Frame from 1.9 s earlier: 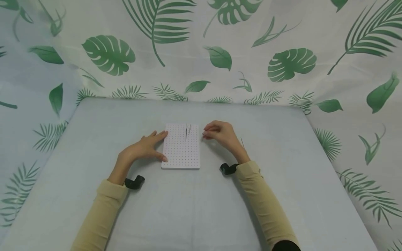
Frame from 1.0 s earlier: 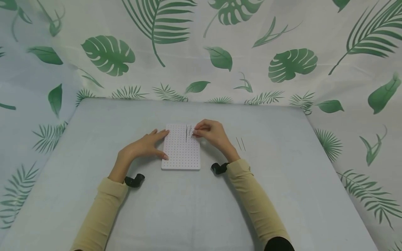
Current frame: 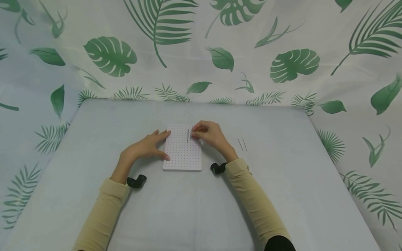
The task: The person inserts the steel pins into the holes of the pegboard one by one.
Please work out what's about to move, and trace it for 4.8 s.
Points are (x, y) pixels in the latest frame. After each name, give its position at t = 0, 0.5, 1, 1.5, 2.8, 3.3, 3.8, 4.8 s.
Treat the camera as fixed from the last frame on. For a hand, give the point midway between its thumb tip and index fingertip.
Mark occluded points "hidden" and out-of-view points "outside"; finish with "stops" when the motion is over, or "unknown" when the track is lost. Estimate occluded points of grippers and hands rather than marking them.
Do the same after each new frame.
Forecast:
right hand: (199, 133) (202, 135) (210, 135) (221, 136) (246, 140) (249, 145) stops

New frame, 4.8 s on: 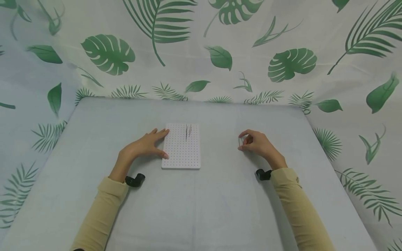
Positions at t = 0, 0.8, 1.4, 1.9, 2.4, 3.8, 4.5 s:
thin steel pin: (239, 142) (237, 139) (225, 136) (215, 135) (206, 135) (192, 135) (191, 135)
right hand: (246, 143) (245, 136) (232, 134) (222, 132) (213, 132) (200, 133) (200, 135)

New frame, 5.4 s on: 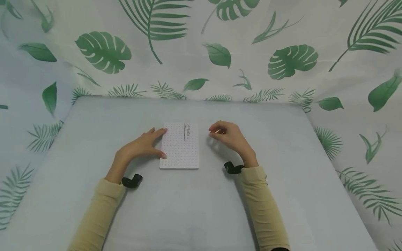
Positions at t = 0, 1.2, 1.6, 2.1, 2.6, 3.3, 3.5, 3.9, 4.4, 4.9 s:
thin steel pin: (242, 142) (242, 142) (242, 141) (242, 141) (244, 140) (242, 138) (239, 137) (230, 135) (223, 133) (214, 132)
right hand: (217, 133) (249, 138) (249, 141) (249, 142) (251, 140) (250, 135) (247, 135) (238, 132) (232, 126) (225, 126)

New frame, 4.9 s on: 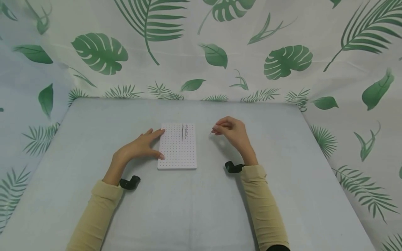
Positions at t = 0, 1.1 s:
thin steel pin: (212, 132) (192, 137)
right hand: (222, 126) (201, 134)

